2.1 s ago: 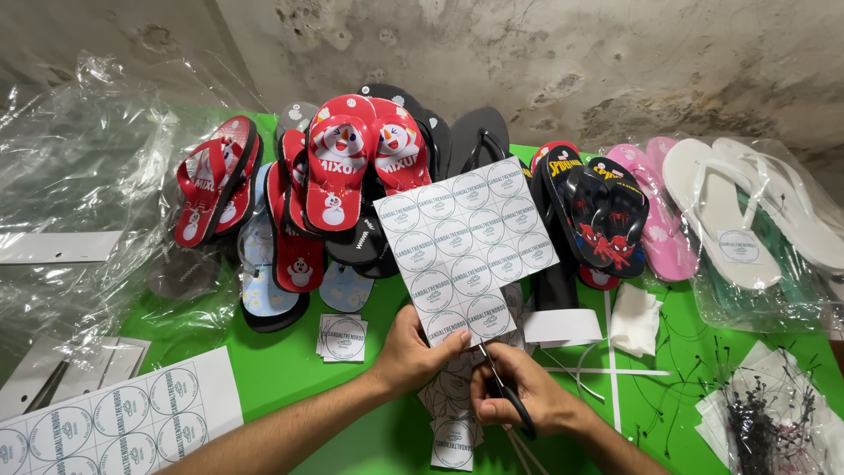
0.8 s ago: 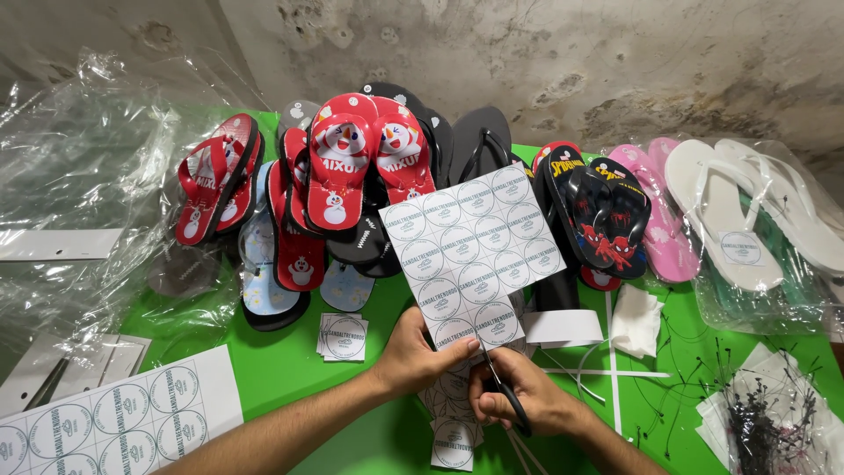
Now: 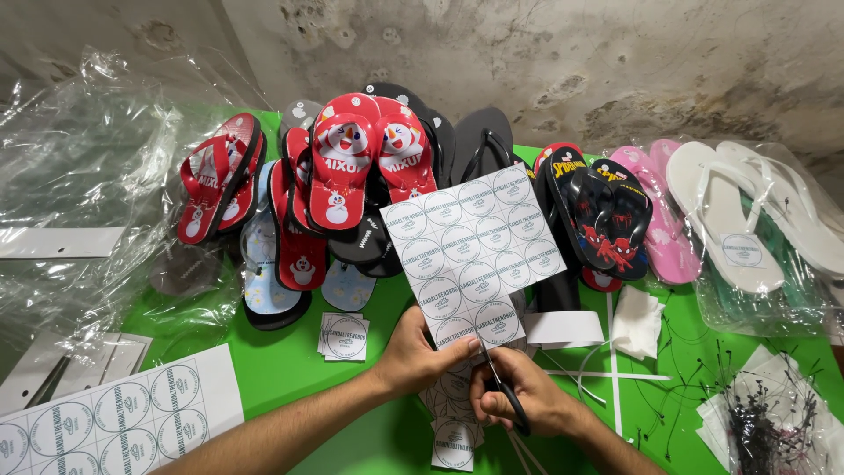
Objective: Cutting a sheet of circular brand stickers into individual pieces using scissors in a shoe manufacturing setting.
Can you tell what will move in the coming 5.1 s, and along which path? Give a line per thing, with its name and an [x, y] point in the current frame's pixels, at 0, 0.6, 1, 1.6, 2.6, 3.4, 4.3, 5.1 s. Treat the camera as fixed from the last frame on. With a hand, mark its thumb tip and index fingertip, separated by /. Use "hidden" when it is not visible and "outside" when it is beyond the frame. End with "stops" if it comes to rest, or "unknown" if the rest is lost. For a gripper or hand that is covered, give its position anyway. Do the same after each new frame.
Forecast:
right hand: [484, 400]/[467, 379] [481, 403]/[485, 407] [477, 403]/[484, 399] [475, 403]/[482, 385] [479, 399]/[465, 344] [475, 401]/[482, 382] [474, 401]/[473, 360] [471, 399]/[472, 363]

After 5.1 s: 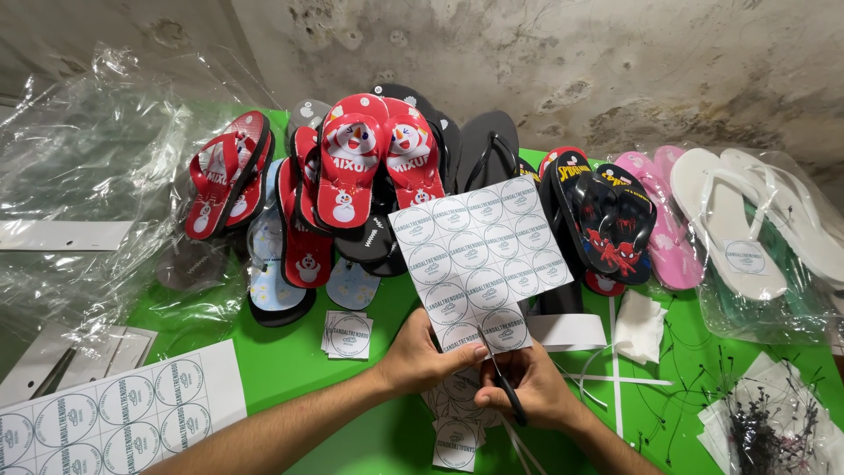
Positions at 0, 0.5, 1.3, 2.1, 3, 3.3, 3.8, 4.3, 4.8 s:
white sheet of round stickers: [480, 260] [486, 256] [487, 262] [487, 262] [486, 264] [487, 264] [488, 264] [488, 264] [477, 283]
left hand: [485, 347]/[487, 329] [474, 340]/[455, 312] [475, 340]/[460, 305] [475, 341]/[460, 304] [475, 341]/[459, 307] [475, 341]/[460, 306] [476, 341]/[459, 306] [463, 330]/[460, 309] [453, 307]/[465, 293]
right hand: [475, 399]/[476, 363] [476, 394]/[481, 356] [479, 397]/[475, 349] [477, 394]/[482, 357] [476, 393]/[482, 353] [475, 393]/[482, 356] [475, 392]/[480, 357] [477, 395]/[488, 359] [477, 420]/[490, 400]

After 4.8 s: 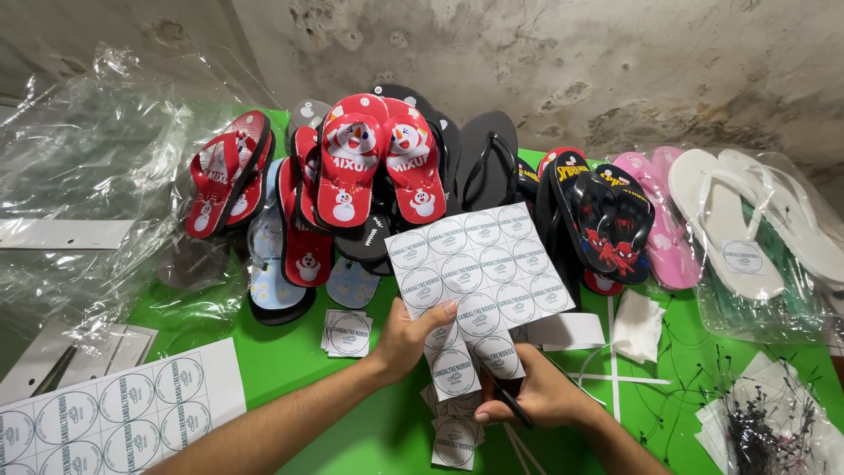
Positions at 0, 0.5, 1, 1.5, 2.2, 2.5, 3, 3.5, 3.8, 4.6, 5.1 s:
white sheet of round stickers: [476, 282] [409, 276] [412, 269] [424, 341] [452, 243] [444, 248] [434, 247] [439, 255] stops
black-handled scissors: [500, 388] [502, 393] [510, 364] [521, 376] [521, 338] [529, 342] [537, 328] [553, 325] [550, 322] [547, 342] [493, 379]
left hand: [452, 306]/[463, 293] [427, 324]/[422, 278] [445, 310]/[450, 342] [450, 340]/[442, 349] [454, 313]/[427, 341] [451, 314]/[438, 351] [466, 324]/[451, 353] [456, 315]/[475, 346] [466, 326]/[482, 345] [462, 314]/[478, 330] [467, 316]/[470, 352]
right hand: [475, 418]/[489, 399] [488, 428]/[458, 342] [486, 382]/[481, 339] [482, 388]/[481, 381] [493, 337]/[495, 311] [496, 331]/[502, 304] [505, 323]/[525, 299] [522, 315]/[547, 297] [518, 318]/[546, 298] [514, 335]/[530, 320] [468, 385]/[471, 372]

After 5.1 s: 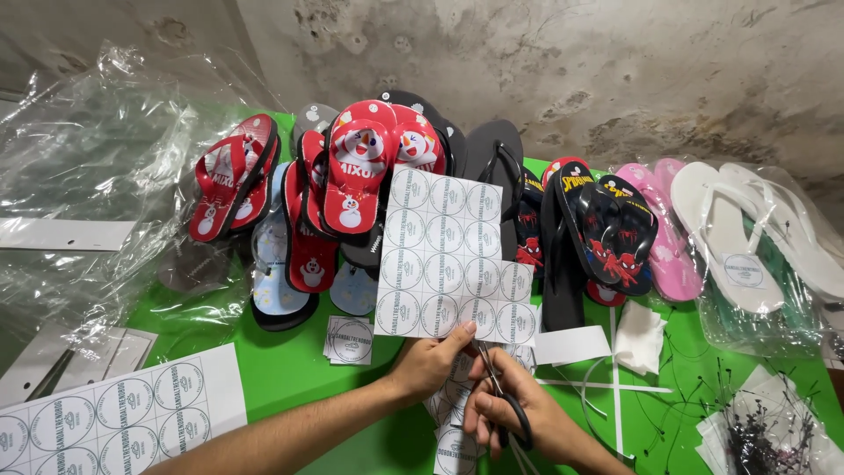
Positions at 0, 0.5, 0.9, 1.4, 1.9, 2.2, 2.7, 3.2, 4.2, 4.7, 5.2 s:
left hand: [473, 324]/[475, 361] [472, 324]/[486, 352] [474, 326]/[490, 354] [480, 329]/[487, 374] [479, 329]/[487, 373] [480, 329]/[485, 376] [478, 329]/[493, 361] [476, 328]/[495, 353] [472, 325]/[461, 364] stops
right hand: [475, 395]/[476, 381] [481, 372]/[481, 362] [481, 372]/[481, 359] [479, 372]/[479, 358] [479, 373]/[480, 358] [479, 373]/[479, 357] [476, 374]/[480, 360] [475, 375]/[482, 362] [476, 374]/[485, 358] [477, 377]/[490, 360] [477, 378]/[488, 381]

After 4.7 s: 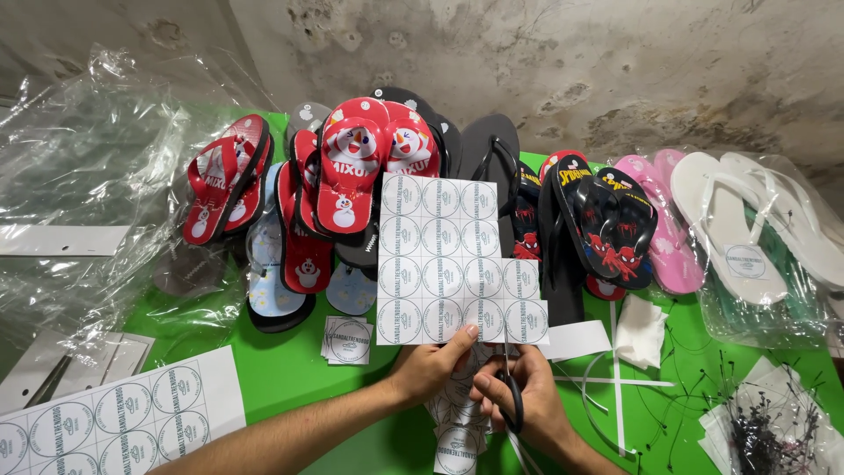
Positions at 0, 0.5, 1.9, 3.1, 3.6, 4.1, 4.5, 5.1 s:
left hand: [474, 329]/[455, 367] [475, 331]/[454, 366] [477, 333]/[455, 368] [446, 309]/[467, 365] [426, 300]/[472, 352] [465, 317]/[473, 362] [470, 324]/[475, 359] [474, 329]/[461, 369]
right hand: [475, 375]/[489, 358] [475, 377]/[486, 379] [478, 370]/[488, 387] [474, 361]/[491, 390] [477, 364]/[489, 387] [475, 364]/[488, 388] [478, 365]/[484, 357] [475, 361]/[483, 371]

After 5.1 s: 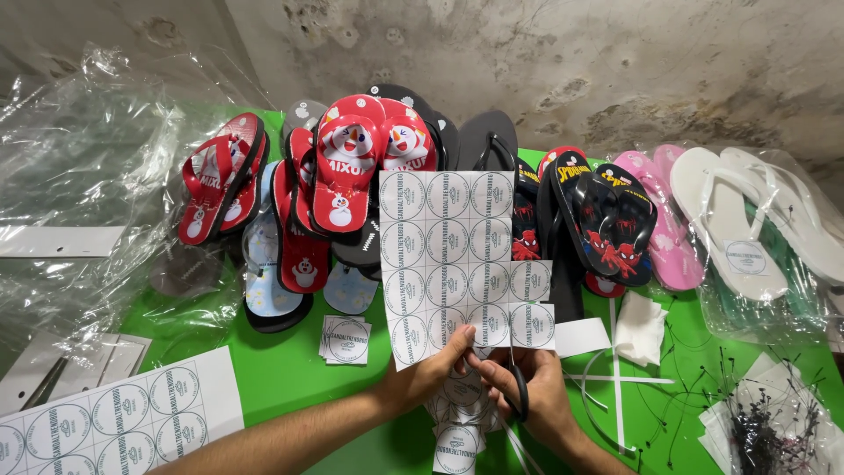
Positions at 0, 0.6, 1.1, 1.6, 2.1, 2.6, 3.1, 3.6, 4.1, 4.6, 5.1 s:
right hand: [473, 360]/[481, 370] [472, 362]/[478, 367] [474, 364]/[475, 368] [479, 364]/[473, 365] [481, 364]/[482, 370] [480, 363]/[482, 367] [480, 364]/[478, 368] [480, 365]/[482, 373] [481, 364]/[482, 370] [481, 363]/[480, 371] [482, 366]/[489, 339]

